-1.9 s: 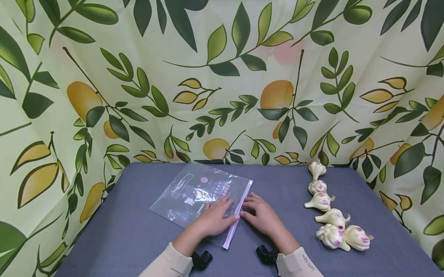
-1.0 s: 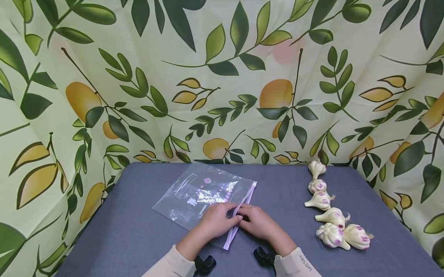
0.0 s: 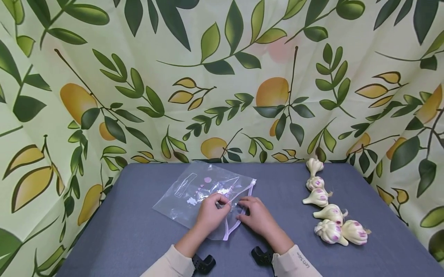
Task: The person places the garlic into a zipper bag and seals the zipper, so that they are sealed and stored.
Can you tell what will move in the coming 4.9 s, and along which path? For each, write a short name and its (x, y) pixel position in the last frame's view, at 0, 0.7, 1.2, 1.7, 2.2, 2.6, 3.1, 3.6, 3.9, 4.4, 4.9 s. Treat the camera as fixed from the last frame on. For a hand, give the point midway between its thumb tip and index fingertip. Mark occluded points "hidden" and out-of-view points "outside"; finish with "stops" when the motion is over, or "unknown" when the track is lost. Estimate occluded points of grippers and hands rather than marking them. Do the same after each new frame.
white garlic bulb with purple streaks: (318, 198) (318, 198) (318, 198) (318, 197) (318, 196) (306, 198) (285, 197) (280, 195) (281, 195) (280, 193) (272, 187)
right hand: (240, 211) (242, 211) (246, 203) (298, 182) (326, 193) (313, 195) (290, 194) (286, 193) (284, 194) (282, 193) (275, 189)

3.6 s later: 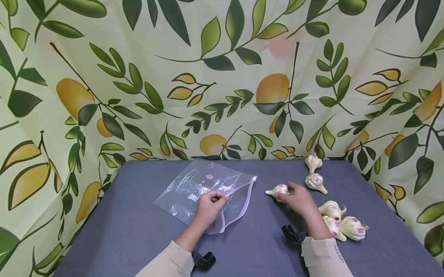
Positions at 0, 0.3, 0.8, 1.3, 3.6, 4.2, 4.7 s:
white garlic bulb with purple streaks: (280, 192) (281, 192) (280, 190) (273, 184) (231, 195) (222, 189) (222, 189)
left hand: (229, 201) (229, 200) (229, 201) (229, 201) (243, 210) stops
right hand: (286, 190) (284, 191) (281, 190) (275, 186) (241, 204) (233, 216) (237, 213)

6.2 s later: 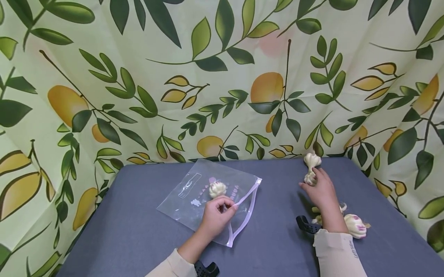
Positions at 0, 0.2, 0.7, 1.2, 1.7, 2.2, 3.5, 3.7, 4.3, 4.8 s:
white garlic bulb with purple streaks: hidden hidden (329, 206) (313, 204) (297, 203) (291, 203) (285, 197) (282, 196) (276, 197) (269, 200)
right hand: (311, 176) (314, 178) (329, 197) (316, 199) (303, 200) (296, 200) (288, 200) (286, 198) (280, 200) (270, 203)

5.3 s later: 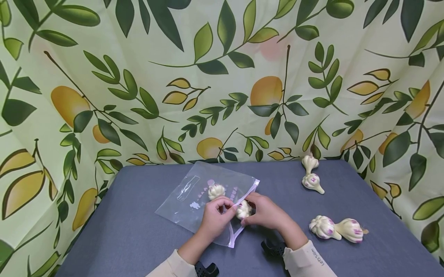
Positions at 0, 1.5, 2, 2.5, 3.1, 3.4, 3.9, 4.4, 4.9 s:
white garlic bulb with purple streaks: (216, 192) (212, 189) stops
white garlic bulb with purple streaks: (243, 209) (213, 199) (211, 198) stops
white garlic bulb with purple streaks: (323, 227) (323, 227) (323, 227) (323, 227) (304, 218) (302, 217) (298, 218) (294, 211) (291, 211)
right hand: (244, 216) (229, 217) (259, 214) (324, 211) (308, 212) (306, 212) (296, 214) (292, 208) (289, 211)

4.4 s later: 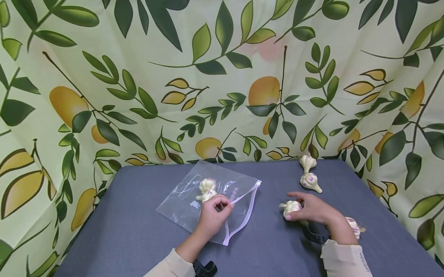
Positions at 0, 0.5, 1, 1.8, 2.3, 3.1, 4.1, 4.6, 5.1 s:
clear zipper bag with purple zip: (209, 200) (209, 200) (208, 200) (208, 200) (208, 200) (210, 202) (215, 206) stops
white garlic bulb with purple streaks: (292, 210) (289, 210) (286, 208) (269, 202) (246, 208) (238, 202) (231, 194) stops
left hand: (234, 208) (234, 208) (234, 208) (233, 207) (233, 206) (238, 209) (244, 214) (244, 214) (241, 212)
right hand: (290, 207) (287, 210) (287, 205) (271, 204) (250, 210) (240, 205) (240, 203) (237, 204) (244, 207)

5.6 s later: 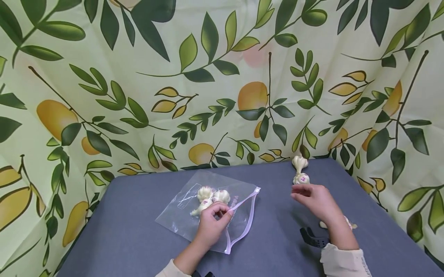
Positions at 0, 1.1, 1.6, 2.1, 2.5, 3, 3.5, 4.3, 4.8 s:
white garlic bulb with purple streaks: hidden (337, 224) (317, 211) (312, 209) (301, 203) (288, 201) (278, 202) (267, 205) (264, 206)
right hand: (294, 194) (341, 216) (322, 212) (317, 209) (305, 203) (290, 202) (281, 202) (271, 206) (267, 207)

